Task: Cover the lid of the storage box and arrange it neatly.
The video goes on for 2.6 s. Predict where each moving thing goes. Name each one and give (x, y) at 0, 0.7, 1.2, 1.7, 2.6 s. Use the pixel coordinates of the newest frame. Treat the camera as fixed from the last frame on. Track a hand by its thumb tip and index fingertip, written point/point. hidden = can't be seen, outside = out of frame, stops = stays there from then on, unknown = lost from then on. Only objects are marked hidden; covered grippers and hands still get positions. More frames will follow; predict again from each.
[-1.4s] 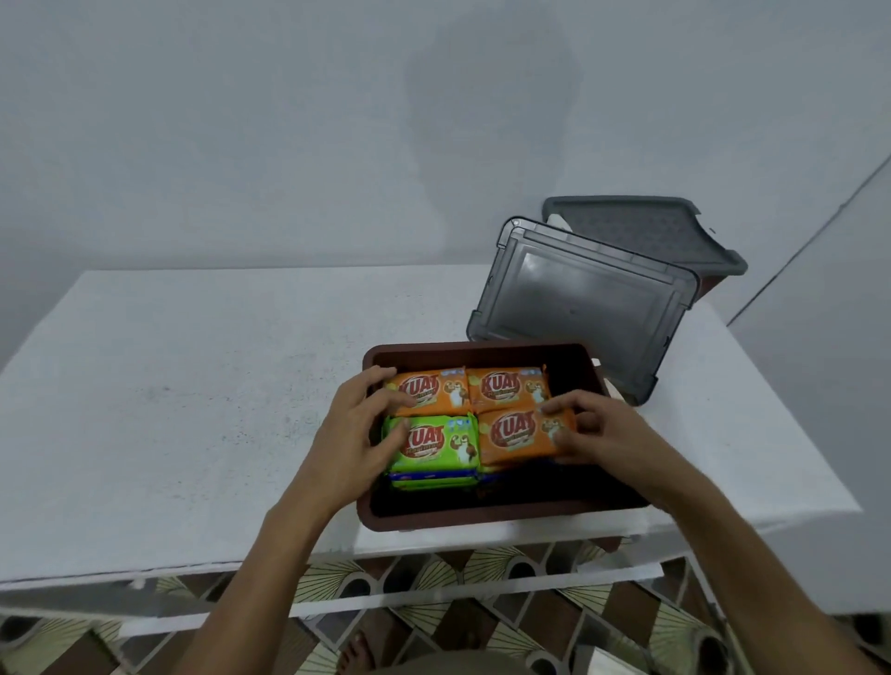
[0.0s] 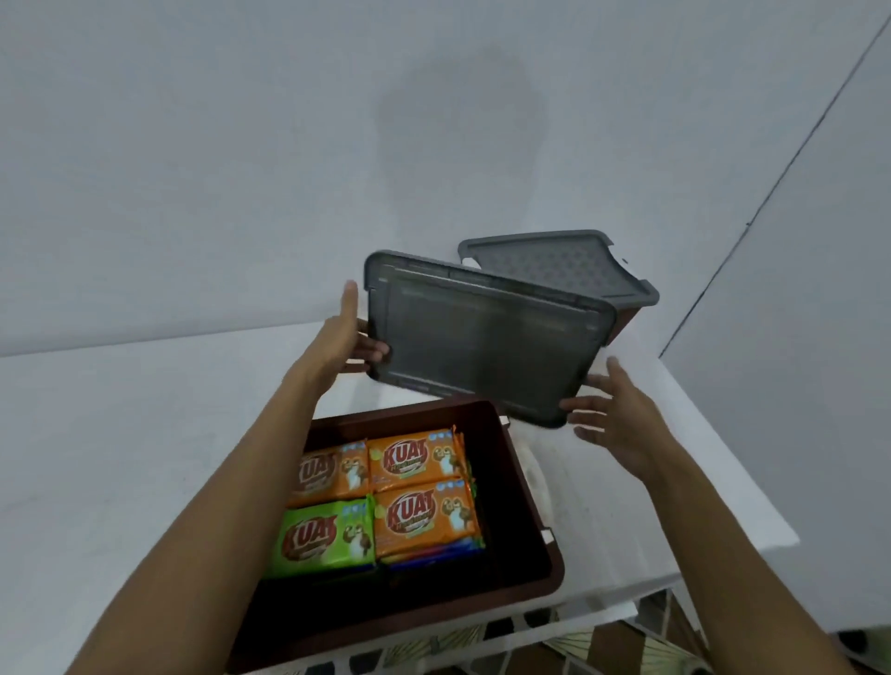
brown storage box: (397, 536) (397, 536) (391, 537) (387, 541) (583, 420)
gray plastic lid: (484, 337) (381, 512) (383, 519) (378, 521) (581, 402)
left hand: (350, 282)/(383, 335) (249, 507)/(233, 477) (251, 527)/(244, 513) (258, 527)/(241, 479) (505, 402)/(480, 365)
right hand: (608, 361)/(572, 383) (504, 457)/(493, 433) (507, 469)/(514, 452) (501, 479)/(510, 435) (668, 376)/(674, 352)

